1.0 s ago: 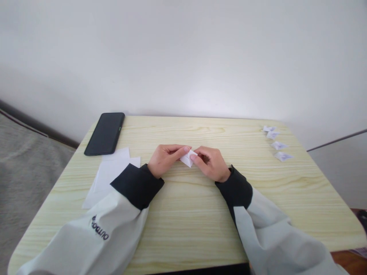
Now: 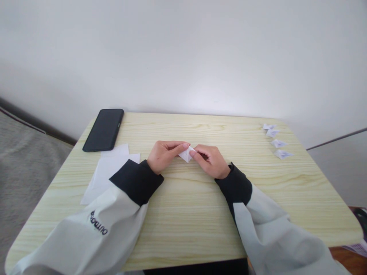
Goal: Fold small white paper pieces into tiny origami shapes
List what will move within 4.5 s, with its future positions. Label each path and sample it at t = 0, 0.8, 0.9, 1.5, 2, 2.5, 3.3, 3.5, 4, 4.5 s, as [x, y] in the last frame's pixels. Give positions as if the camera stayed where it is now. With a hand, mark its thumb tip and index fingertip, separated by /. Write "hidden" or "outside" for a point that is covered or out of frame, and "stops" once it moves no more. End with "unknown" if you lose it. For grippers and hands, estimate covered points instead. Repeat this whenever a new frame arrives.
left hand: [190, 145]/[190, 145] [192, 151]/[191, 149] [192, 151]/[191, 150] [195, 163]/[193, 161] [196, 164]/[190, 167] [193, 153]/[191, 159] [191, 152]/[190, 155] [191, 151]/[191, 156] [189, 151]/[188, 153] [189, 148]/[187, 152]
right hand: [192, 153]/[197, 162] [193, 150]/[196, 161] [194, 150]/[196, 160] [194, 152]/[195, 159] [194, 153]/[194, 159] [194, 148]/[194, 153] [193, 150]/[198, 160] [194, 150]/[200, 160] [191, 157]/[195, 164] [195, 153]/[200, 161]

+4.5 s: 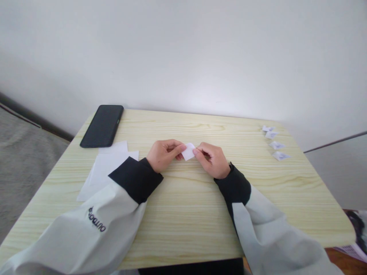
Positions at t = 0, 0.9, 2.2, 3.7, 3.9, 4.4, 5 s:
left hand: [188, 147]/[187, 151] [188, 147]/[188, 154] [189, 147]/[189, 149] [190, 162]/[190, 156] [189, 157]/[188, 156] [187, 153]/[189, 151] [187, 153]/[188, 154]
right hand: [195, 152]/[199, 160] [195, 150]/[197, 158] [195, 151]/[197, 159] [195, 157]/[193, 154] [197, 154]/[194, 155] [196, 151]/[196, 154] [194, 149]/[196, 153]

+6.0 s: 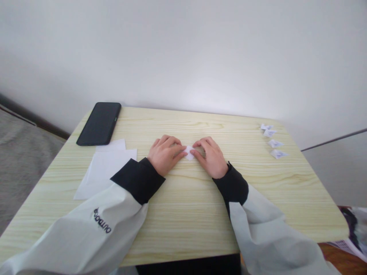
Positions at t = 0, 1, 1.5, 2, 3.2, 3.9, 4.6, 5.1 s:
small folded white paper: [189, 153] [188, 154] [189, 146] [189, 151] [191, 160] [191, 160] [189, 164] [189, 166]
left hand: [186, 152]/[185, 149] [186, 152]/[186, 151] [188, 149]/[185, 145] [189, 149]/[185, 150] [191, 159]/[182, 175] [193, 162]/[187, 173] [192, 165]/[187, 174] [190, 167]/[187, 177]
right hand: [192, 151]/[193, 147] [190, 153]/[191, 152] [193, 149]/[195, 143] [194, 149]/[194, 153] [194, 158]/[198, 168] [191, 160]/[190, 169] [191, 165]/[186, 172] [191, 169]/[188, 177]

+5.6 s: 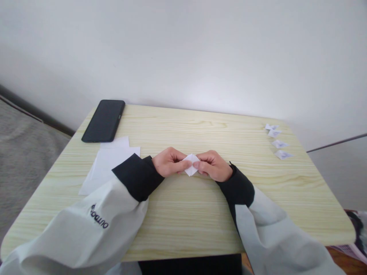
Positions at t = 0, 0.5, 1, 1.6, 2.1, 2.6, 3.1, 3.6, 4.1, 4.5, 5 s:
small folded white paper: [192, 164] [193, 165] [193, 166] [191, 168] [189, 168] [189, 166] [187, 167] [194, 158] [192, 151] [191, 159] [191, 157]
left hand: [193, 166]/[181, 175] [187, 168]/[182, 177] [190, 169]/[189, 178] [194, 159]/[185, 178] [194, 159]/[188, 174] [194, 159]/[185, 171] [194, 157]/[182, 172] [195, 155]/[190, 172] [194, 154]/[191, 167] [195, 159]/[183, 171] [194, 156]/[188, 168]
right hand: [193, 166]/[202, 175] [195, 167]/[203, 174] [195, 166]/[200, 175] [192, 167]/[205, 176] [192, 164]/[203, 175] [194, 163]/[205, 173] [193, 164]/[204, 174] [199, 155]/[207, 167] [199, 151]/[203, 165] [197, 151]/[198, 159] [196, 150]/[196, 158]

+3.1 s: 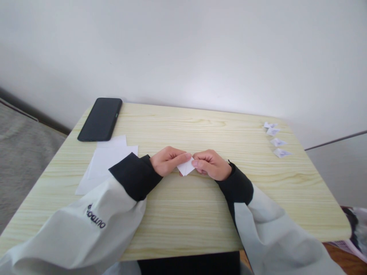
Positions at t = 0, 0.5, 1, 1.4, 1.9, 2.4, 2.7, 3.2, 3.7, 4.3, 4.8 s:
small folded white paper: [186, 166] [192, 156] [190, 150] [190, 157] [190, 156] [191, 147] stops
left hand: [192, 156]/[181, 171] [193, 154]/[188, 171] [193, 152]/[189, 165] [193, 158]/[181, 169] [192, 154]/[187, 167] [191, 147]/[187, 150] [193, 149]/[189, 150] [192, 152]/[189, 153] [190, 145]/[188, 144] [186, 149]/[186, 150] [186, 148]/[187, 148]
right hand: [192, 163]/[203, 173] [197, 153]/[206, 166] [197, 150]/[202, 163] [196, 149]/[197, 158] [195, 148]/[195, 156] [194, 153]/[197, 159] [194, 150]/[197, 156] [196, 149]/[202, 161] [196, 148]/[195, 148] [194, 150]/[193, 150] [194, 149]/[195, 152]

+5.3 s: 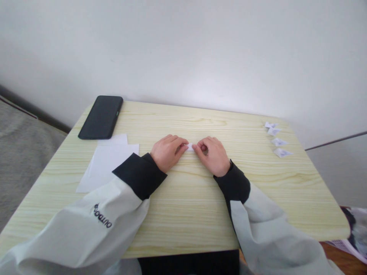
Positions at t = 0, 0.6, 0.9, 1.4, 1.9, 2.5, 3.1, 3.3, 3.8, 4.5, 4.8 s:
right hand: [193, 146]/[198, 151] [192, 146]/[197, 147] [194, 148]/[195, 147] [194, 149]/[191, 147] [194, 149]/[191, 147] [194, 151]/[191, 151] [195, 151]/[191, 151] [196, 150]/[192, 150] [198, 149]/[194, 149] stops

